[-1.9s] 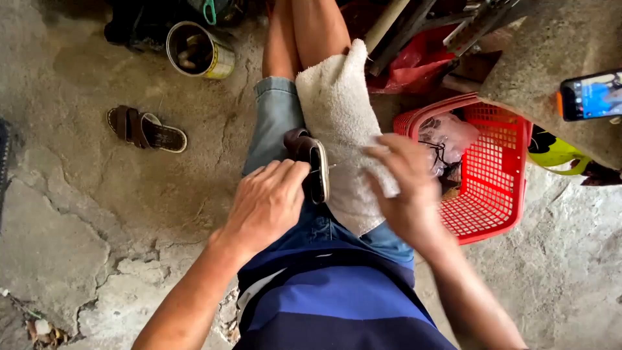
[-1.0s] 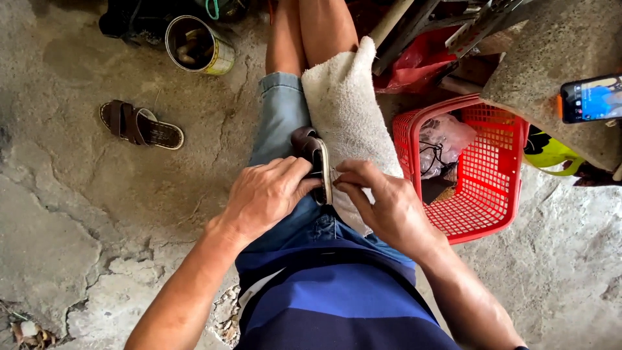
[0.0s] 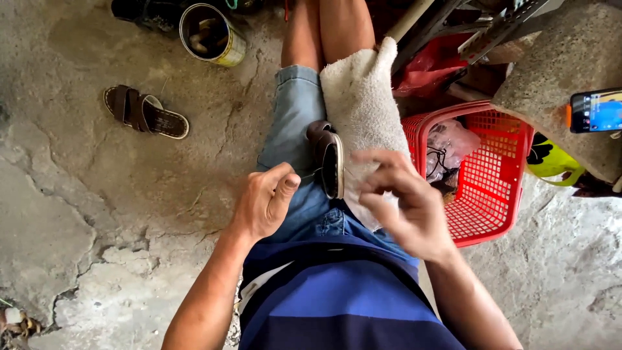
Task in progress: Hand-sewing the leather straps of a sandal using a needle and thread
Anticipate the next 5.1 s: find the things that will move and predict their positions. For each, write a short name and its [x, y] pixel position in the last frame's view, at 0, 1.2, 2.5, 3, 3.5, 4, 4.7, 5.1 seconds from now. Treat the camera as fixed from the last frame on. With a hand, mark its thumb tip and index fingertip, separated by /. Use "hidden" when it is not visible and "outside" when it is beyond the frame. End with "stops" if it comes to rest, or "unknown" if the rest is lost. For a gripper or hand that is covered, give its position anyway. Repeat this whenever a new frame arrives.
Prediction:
brown leather sandal: [327, 158] [348, 157] [358, 150] [354, 154] [356, 151] [359, 150] stops
sewing awl needle: [301, 177] hidden hidden [211, 163] [284, 179] [363, 195] [367, 197] [379, 191]
left hand: [291, 172]/[286, 198] [346, 187]/[345, 197] [369, 182]/[365, 184] [210, 171]/[206, 156] [352, 182]/[363, 172] [359, 189]/[378, 170] [361, 189]/[380, 171] [370, 183]/[392, 164]
right hand: [362, 196]/[359, 193] [371, 175]/[381, 182] [389, 163]/[385, 177] [389, 162]/[383, 175] [388, 163]/[383, 171] [416, 157]/[430, 148] [456, 166]/[439, 181] [389, 180]/[395, 178]

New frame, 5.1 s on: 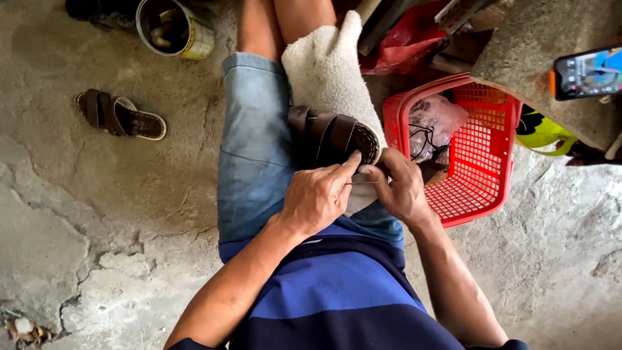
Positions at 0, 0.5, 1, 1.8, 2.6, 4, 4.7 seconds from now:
brown leather sandal: [335, 138] [357, 132] [352, 125] [357, 125] [326, 128] [302, 143] [300, 147]
sewing awl needle: [354, 183] [361, 151] [381, 130] [384, 131] hidden [303, 143] [278, 150]
left hand: [344, 175]/[364, 153] [339, 175]/[355, 152] [360, 156]/[385, 134] [359, 155]/[389, 134] [320, 153]/[349, 130] [300, 148]/[294, 150] [307, 163]/[259, 151]
right hand: [366, 169]/[373, 166] [413, 144]/[398, 163] [409, 131]/[393, 151] [384, 145]/[391, 154] [348, 157]/[365, 165] [335, 147]/[326, 133] [334, 153]/[302, 134]

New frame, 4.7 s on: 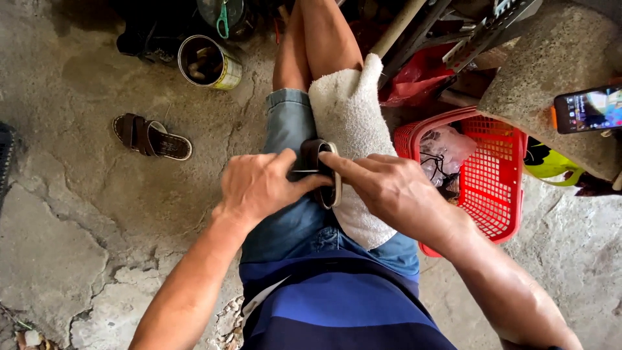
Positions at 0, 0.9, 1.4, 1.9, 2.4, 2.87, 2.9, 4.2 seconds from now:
brown leather sandal: [322, 169] [319, 174] [318, 172] [320, 165] [346, 166] [358, 164] [358, 164] [342, 164]
sewing awl needle: [301, 172] [283, 180] [295, 180] [284, 182] [328, 209] [347, 159] [349, 161] [324, 185]
left hand: [328, 184]/[284, 172] [296, 189]/[271, 190] [291, 184]/[281, 193] [308, 192]/[301, 172] [347, 208]/[345, 218] [348, 159]/[340, 158] [348, 159]/[340, 158] [330, 185]/[339, 182]
right hand: [354, 176]/[325, 158] [364, 204]/[345, 200] [317, 194]/[316, 163] [317, 169]/[317, 163] [365, 179]/[376, 166] [373, 176]/[384, 186] [373, 176]/[383, 186] [366, 183]/[376, 187]

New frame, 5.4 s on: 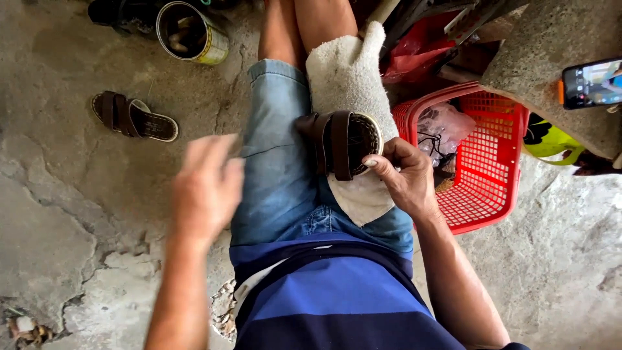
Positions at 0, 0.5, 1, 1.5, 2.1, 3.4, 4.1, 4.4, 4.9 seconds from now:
brown leather sandal: [341, 143] [337, 142] [341, 142] [344, 140] [354, 136] [346, 237] [338, 301] [320, 340] outside
sewing awl needle: hidden [331, 181] [350, 185] [359, 187] [371, 182] hidden outside outside outside
left hand: [235, 161]/[236, 135] [334, 171]/[347, 162] [342, 173]/[362, 160] [350, 174]/[370, 154] [358, 173]/[381, 151] [340, 273]/[339, 277] outside outside outside
right hand: [368, 158]/[378, 162] [437, 115]/[435, 124] [378, 158]/[392, 116] [378, 176]/[393, 128] [372, 163]/[383, 162] [377, 262]/[380, 265] [422, 317]/[401, 309] outside/[367, 315] outside

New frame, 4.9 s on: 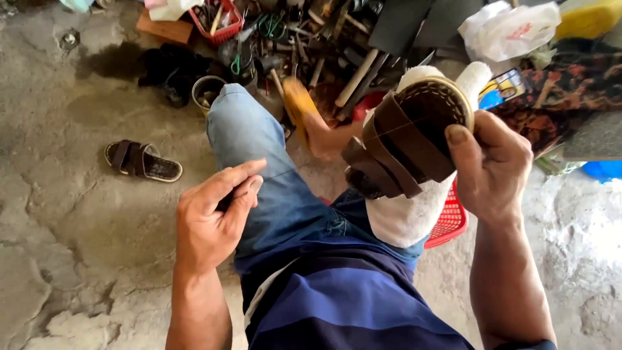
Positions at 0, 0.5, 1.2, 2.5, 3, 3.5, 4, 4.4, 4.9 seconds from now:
brown leather sandal: [408, 139] [360, 153] [369, 123] [353, 107] [348, 130] [346, 114] [335, 115] [335, 114] [342, 109]
sewing awl needle: [227, 198] [231, 146] [391, 108] [347, 102] [342, 102] [338, 102] [333, 102] [336, 96] [340, 93]
left hand: [253, 182]/[260, 164] [249, 135]/[246, 122] [377, 120]/[390, 105] [327, 115]/[346, 98] [335, 106]/[347, 99] [341, 106]/[350, 98] [320, 106]/[324, 108] [328, 98]/[325, 101] [339, 95]/[333, 101]
right hand: [457, 126]/[479, 163] [391, 141]/[397, 157] [398, 122]/[393, 137] [356, 112]/[372, 117] [356, 138]/[370, 143] [349, 122]/[366, 126] [398, 107]/[403, 93] [365, 100]/[359, 99] [360, 103]/[353, 87]

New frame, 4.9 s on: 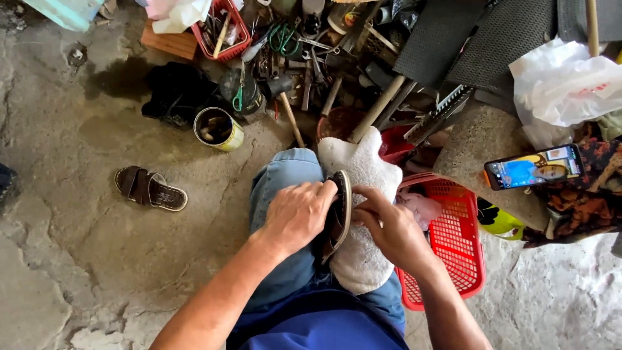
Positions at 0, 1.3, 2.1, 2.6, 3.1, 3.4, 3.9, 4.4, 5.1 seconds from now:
brown leather sandal: [336, 214] [333, 217] [334, 222] [342, 212] [350, 213] [354, 215] [352, 219] [348, 221] [338, 218]
sewing awl needle: [336, 193] [304, 204] [311, 194] [313, 223] [340, 190] [344, 187] [328, 219] [318, 197] [169, 247]
left hand: [334, 197]/[327, 201] [306, 203]/[286, 221] [332, 192]/[332, 194] [336, 227]/[324, 233] [337, 214]/[348, 202] [346, 205]/[352, 198] [338, 222]/[343, 223] [341, 211]/[344, 208] [197, 244]/[195, 252]
right hand: [356, 214]/[351, 190] [341, 224]/[334, 200] [341, 192]/[339, 184] [360, 203]/[370, 217] [369, 207]/[379, 227] [372, 212]/[381, 229] [373, 211]/[385, 227] [369, 216]/[385, 236] [383, 210]/[379, 212]

